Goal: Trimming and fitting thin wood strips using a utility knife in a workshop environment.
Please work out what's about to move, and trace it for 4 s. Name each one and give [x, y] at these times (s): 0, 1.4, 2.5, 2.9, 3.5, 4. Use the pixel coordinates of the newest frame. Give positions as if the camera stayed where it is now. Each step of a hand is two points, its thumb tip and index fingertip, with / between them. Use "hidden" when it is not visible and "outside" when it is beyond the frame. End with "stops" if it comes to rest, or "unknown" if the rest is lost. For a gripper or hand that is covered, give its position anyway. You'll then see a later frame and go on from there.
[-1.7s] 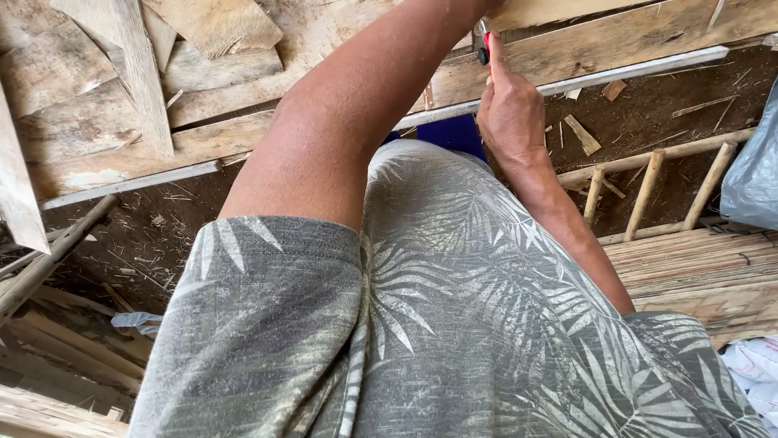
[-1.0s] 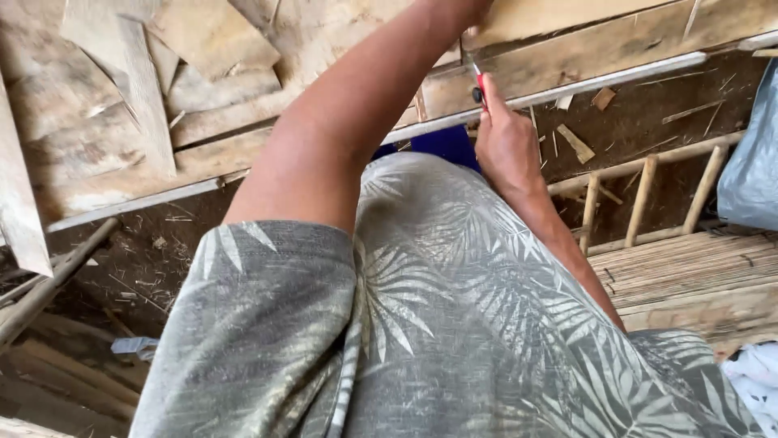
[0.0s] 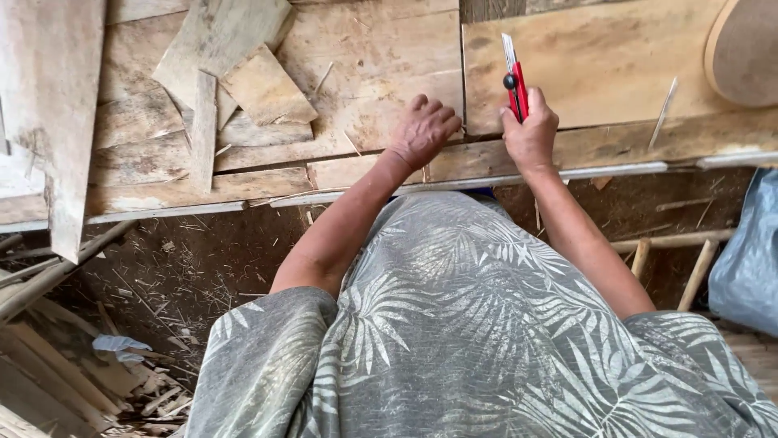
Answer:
red utility knife: [515, 85] [383, 132] [263, 31] [222, 55] [190, 46] [207, 48]
small tan veneer offcut: [267, 88] [244, 110] [113, 142] [59, 156] [49, 137] [49, 137]
greyish rectangular veneer piece: [219, 43] [187, 43] [129, 61] stops
left hand: [451, 128]/[451, 127] [249, 91]/[223, 40] [156, 166]/[153, 137] [91, 139]/[82, 120] outside outside
right hand: [507, 109]/[516, 103] [374, 152]/[381, 152] [263, 62]/[275, 55] [227, 76]/[233, 76] [187, 64]/[202, 69] [203, 63]/[214, 65]

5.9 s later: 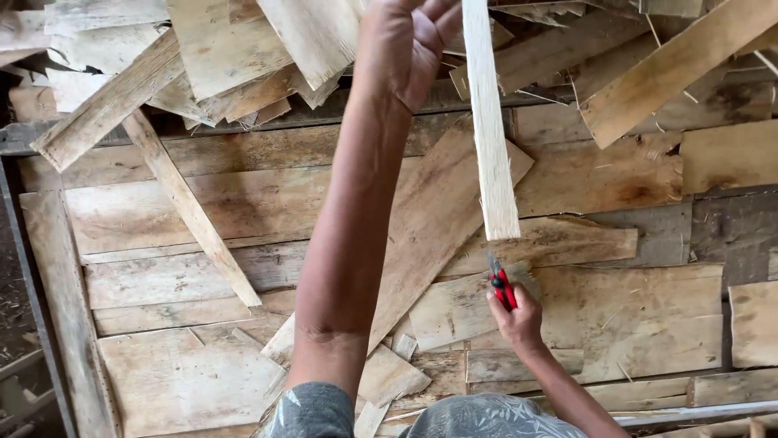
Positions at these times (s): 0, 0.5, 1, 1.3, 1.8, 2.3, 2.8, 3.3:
red utility knife: [501, 285] [478, 193] [494, 62] [518, 19] [534, 2] outside [507, 40] [470, 1]
right hand: [492, 291]/[499, 297] [458, 212]/[467, 212] [470, 53]/[478, 39] outside outside outside [501, 1]/outside outside

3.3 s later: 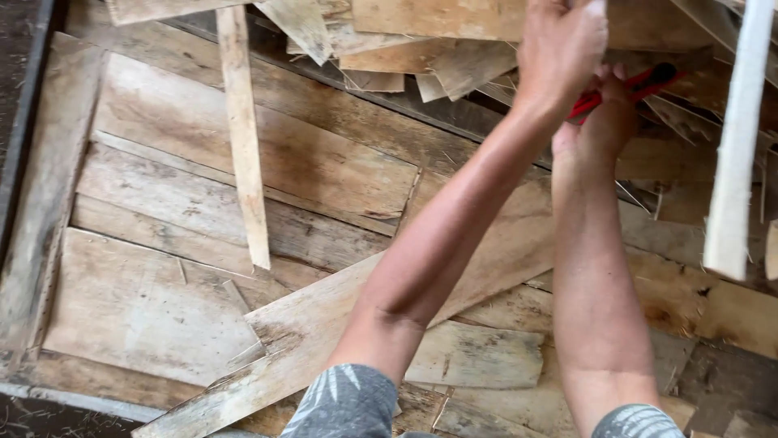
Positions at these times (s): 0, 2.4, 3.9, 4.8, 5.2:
red utility knife: [632, 85] [571, 102] [659, 84] [672, 88] [668, 90]
left hand: outside/[591, 30] [560, 48]/[565, 50] [417, 66]/[430, 84] [436, 73]/[433, 59] [406, 59]/[415, 48]
right hand: [602, 68]/[618, 75] [587, 69]/[597, 82] [691, 30]/[689, 14] [696, 33]/[700, 10] [696, 40]/[694, 18]

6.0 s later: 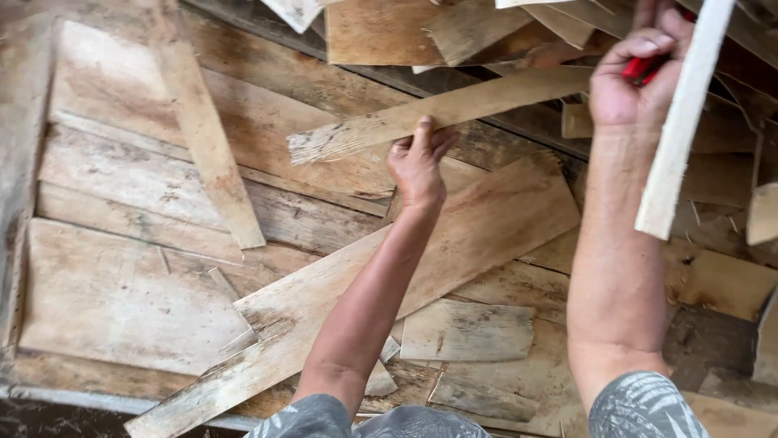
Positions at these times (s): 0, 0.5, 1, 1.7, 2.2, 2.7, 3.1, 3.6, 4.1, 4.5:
red utility knife: [644, 67] [567, 148] [460, 357] [408, 372] [337, 292] [300, 74] [291, 62] [288, 139] [279, 244] [286, 304]
narrow veneer strip with frayed end: [438, 112] [355, 119] stops
pale notched veneer piece: [295, 12] [295, 12] [295, 12] [295, 12] [295, 12] [295, 12] [270, 5] [260, 47] [223, 131] [205, 206]
left hand: [425, 115]/[437, 125] [403, 150]/[419, 150] [322, 400]/[325, 389] [189, 355]/[190, 343] [119, 266]/[109, 255] [157, 258]/[128, 229] [160, 258]/[125, 229] [169, 258]/[122, 230] [170, 257]/[121, 228] [160, 266]/[114, 232]
right hand: [664, 13]/[671, 3] [579, 95]/[582, 85] [438, 363]/[439, 348] [383, 373]/[389, 364] [298, 287]/[306, 284] [274, 47]/[288, 52] [257, 49]/[267, 48] [247, 130]/[269, 137] [244, 239]/[258, 247] [260, 300]/[273, 304]

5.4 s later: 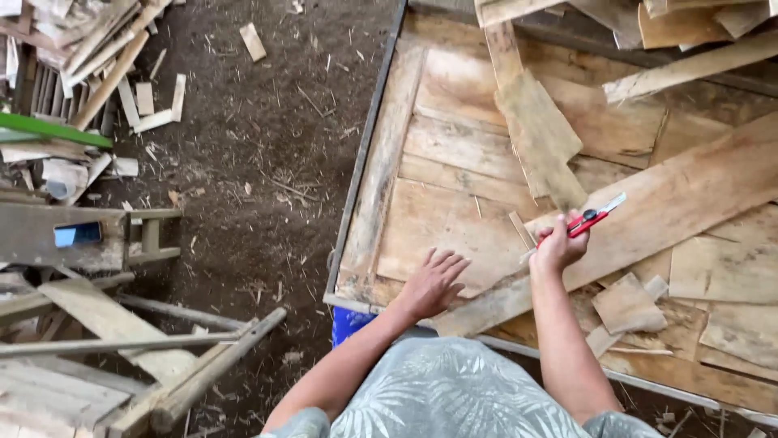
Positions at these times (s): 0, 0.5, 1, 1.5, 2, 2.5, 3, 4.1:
red utility knife: [583, 220] [489, 260] [368, 156] [362, 162] [425, 7] outside outside outside
left hand: [463, 289]/[468, 263] [323, 227]/[327, 216] [255, 218]/[257, 216] [206, 121]/[209, 127] outside outside outside outside
right hand: [560, 217]/[571, 212] [472, 256]/[479, 255] [360, 154]/[373, 151] [351, 155]/[364, 162] outside outside outside outside

